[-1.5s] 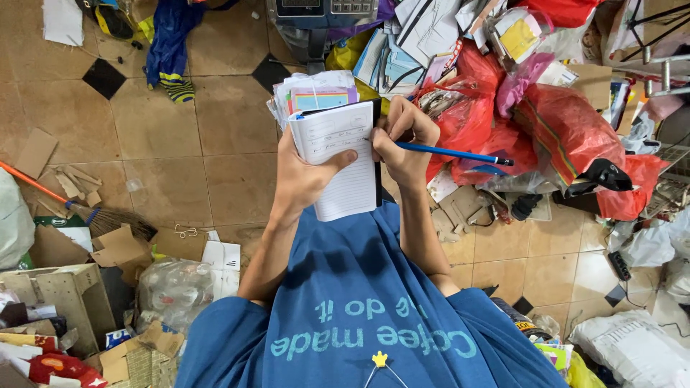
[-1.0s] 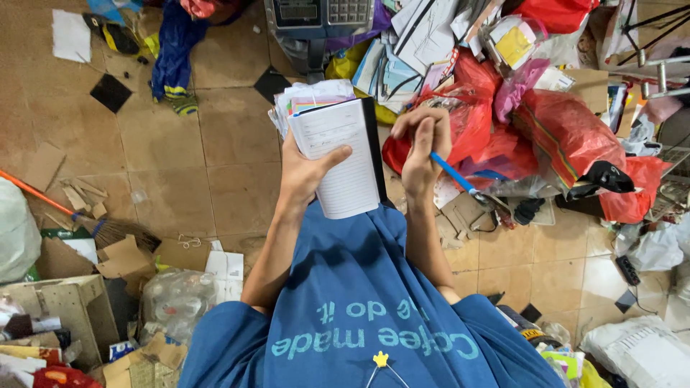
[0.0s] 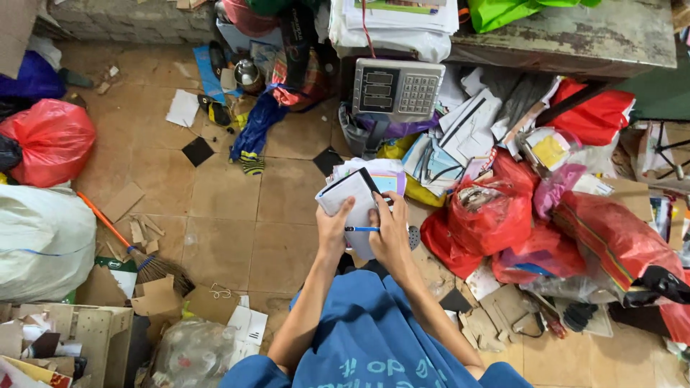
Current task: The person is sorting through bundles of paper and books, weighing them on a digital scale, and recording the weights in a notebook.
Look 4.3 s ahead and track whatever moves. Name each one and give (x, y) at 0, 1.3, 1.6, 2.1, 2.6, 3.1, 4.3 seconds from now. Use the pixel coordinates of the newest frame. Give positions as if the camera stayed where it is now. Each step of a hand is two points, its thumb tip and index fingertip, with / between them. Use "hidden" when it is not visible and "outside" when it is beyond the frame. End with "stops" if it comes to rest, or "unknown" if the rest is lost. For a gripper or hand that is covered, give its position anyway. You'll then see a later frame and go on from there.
black pocket notebook: (353, 205) (364, 212) (358, 214) (362, 207) (403, 187) (478, 162) (541, 41)
blue pen: (363, 228) (367, 195) (364, 194) (368, 201) hidden hidden hidden
left hand: (350, 199)/(342, 189) (348, 208)/(359, 196) (341, 203)/(359, 195) (348, 193)/(363, 193) (377, 179)/(388, 180) (469, 153)/(465, 148) (456, 186)/(439, 163)
right hand: (374, 212)/(376, 194) (383, 204)/(385, 192) (379, 208)/(380, 183) (377, 214)/(373, 203) (417, 209)/(407, 198) (498, 186)/(501, 171) (527, 60)/(538, 51)

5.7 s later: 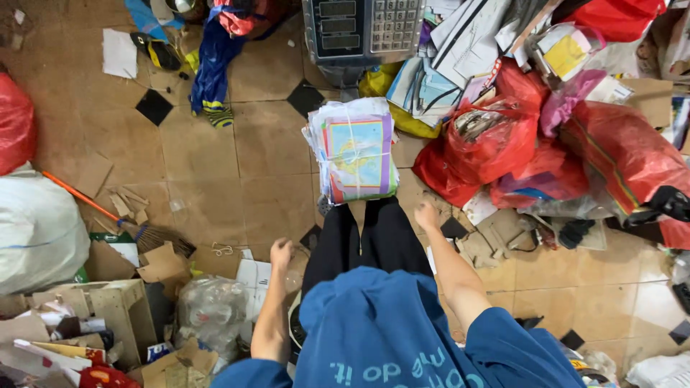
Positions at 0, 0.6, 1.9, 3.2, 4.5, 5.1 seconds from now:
tied paper bundle with map cover: (354, 153) (326, 133) (332, 141) (445, 163) (533, 4) outside
left hand: (293, 236)/(291, 232) (310, 183)/(299, 176) (315, 180)/(310, 183) (405, 140)/(425, 141) outside outside
right hand: (416, 207)/(420, 200) (321, 157)/(320, 137) (336, 162)/(335, 160) (500, 174)/(506, 193) outside outside

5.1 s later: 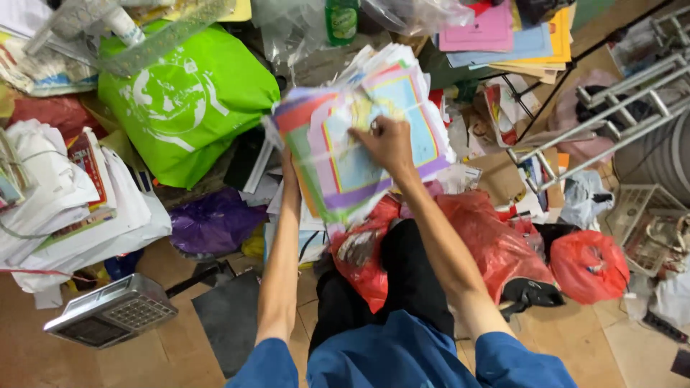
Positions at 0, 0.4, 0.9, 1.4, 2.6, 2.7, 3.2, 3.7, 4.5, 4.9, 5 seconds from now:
tied paper bundle with map cover: (358, 135) (349, 94) (342, 94) (349, 61) (366, 64) stops
left hand: (288, 144)/(299, 137) (342, 132)/(310, 90) (344, 152)/(305, 102) (338, 140)/(303, 102) (273, 291)/(264, 278) (262, 307)/(253, 291) outside outside (58, 354)/(50, 342) outside outside
right hand: (352, 130)/(377, 138) (326, 90)/(338, 80) (338, 112)/(341, 87) (348, 98)/(355, 75) (312, 287)/(315, 280) (294, 311)/(295, 303) (355, 381)/(362, 378) outside outside unknown

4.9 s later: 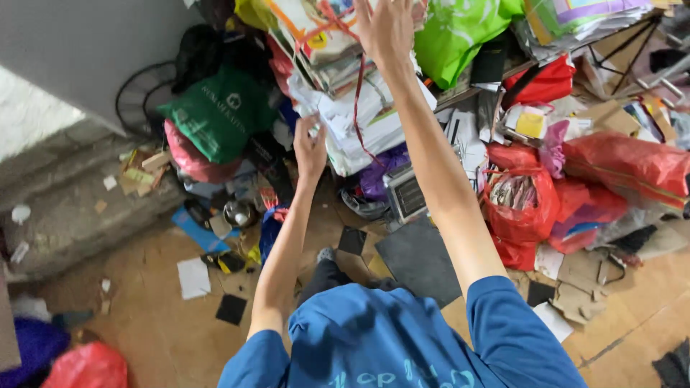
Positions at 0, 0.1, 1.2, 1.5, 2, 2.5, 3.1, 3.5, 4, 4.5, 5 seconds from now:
textbook bundle tied with red string: (346, 26) (337, 20) (343, 19) (359, 43) (395, 137) (451, 306) outside (485, 364) (476, 303) (468, 295) (457, 265)
left hand: (323, 125)/(317, 116) (316, 97)/(309, 86) (305, 42)/(282, 30) (312, 47)/(294, 26) (349, 142)/(316, 110) (395, 313)/(393, 285) outside (472, 383)/(464, 355) (481, 326)/(471, 317) (464, 313)/(455, 312) (445, 310)/(442, 308)

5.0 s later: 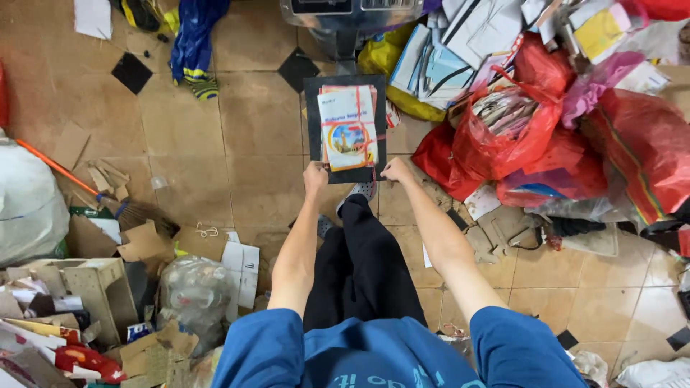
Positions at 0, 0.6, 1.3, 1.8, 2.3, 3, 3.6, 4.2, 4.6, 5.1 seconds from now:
left hand: (323, 164)/(323, 162) (332, 178)/(330, 171) (351, 97)/(347, 78) (380, 10)/outside (377, 4)/outside (384, 17)/outside (394, 38)/outside (400, 6)/outside stops
right hand: (382, 173)/(384, 171) (377, 183)/(375, 178) (387, 132)/(389, 125) (403, 43)/outside (400, 40)/outside (407, 26)/outside (408, 19)/outside outside stops

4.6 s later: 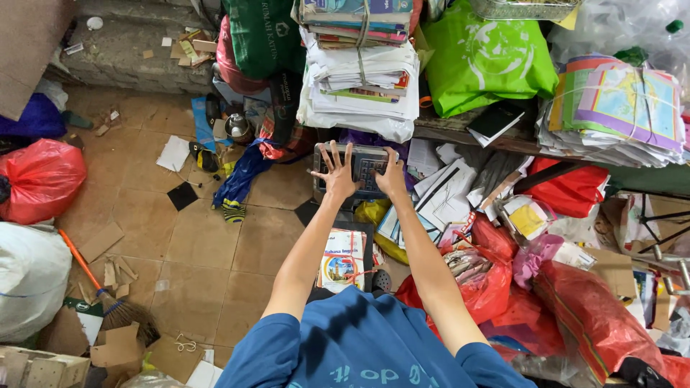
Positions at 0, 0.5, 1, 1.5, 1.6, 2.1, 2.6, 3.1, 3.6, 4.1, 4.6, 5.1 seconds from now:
left hand: (362, 184)/(349, 142) (361, 183)/(349, 142) (360, 183)/(350, 141) (360, 182)/(350, 140) (360, 181)/(350, 140) (363, 182)/(350, 140) (362, 183)/(350, 141) (360, 205)/(359, 176) (360, 212)/(356, 180) (367, 215)/(359, 184) (369, 217)/(358, 185) (368, 213)/(360, 177)

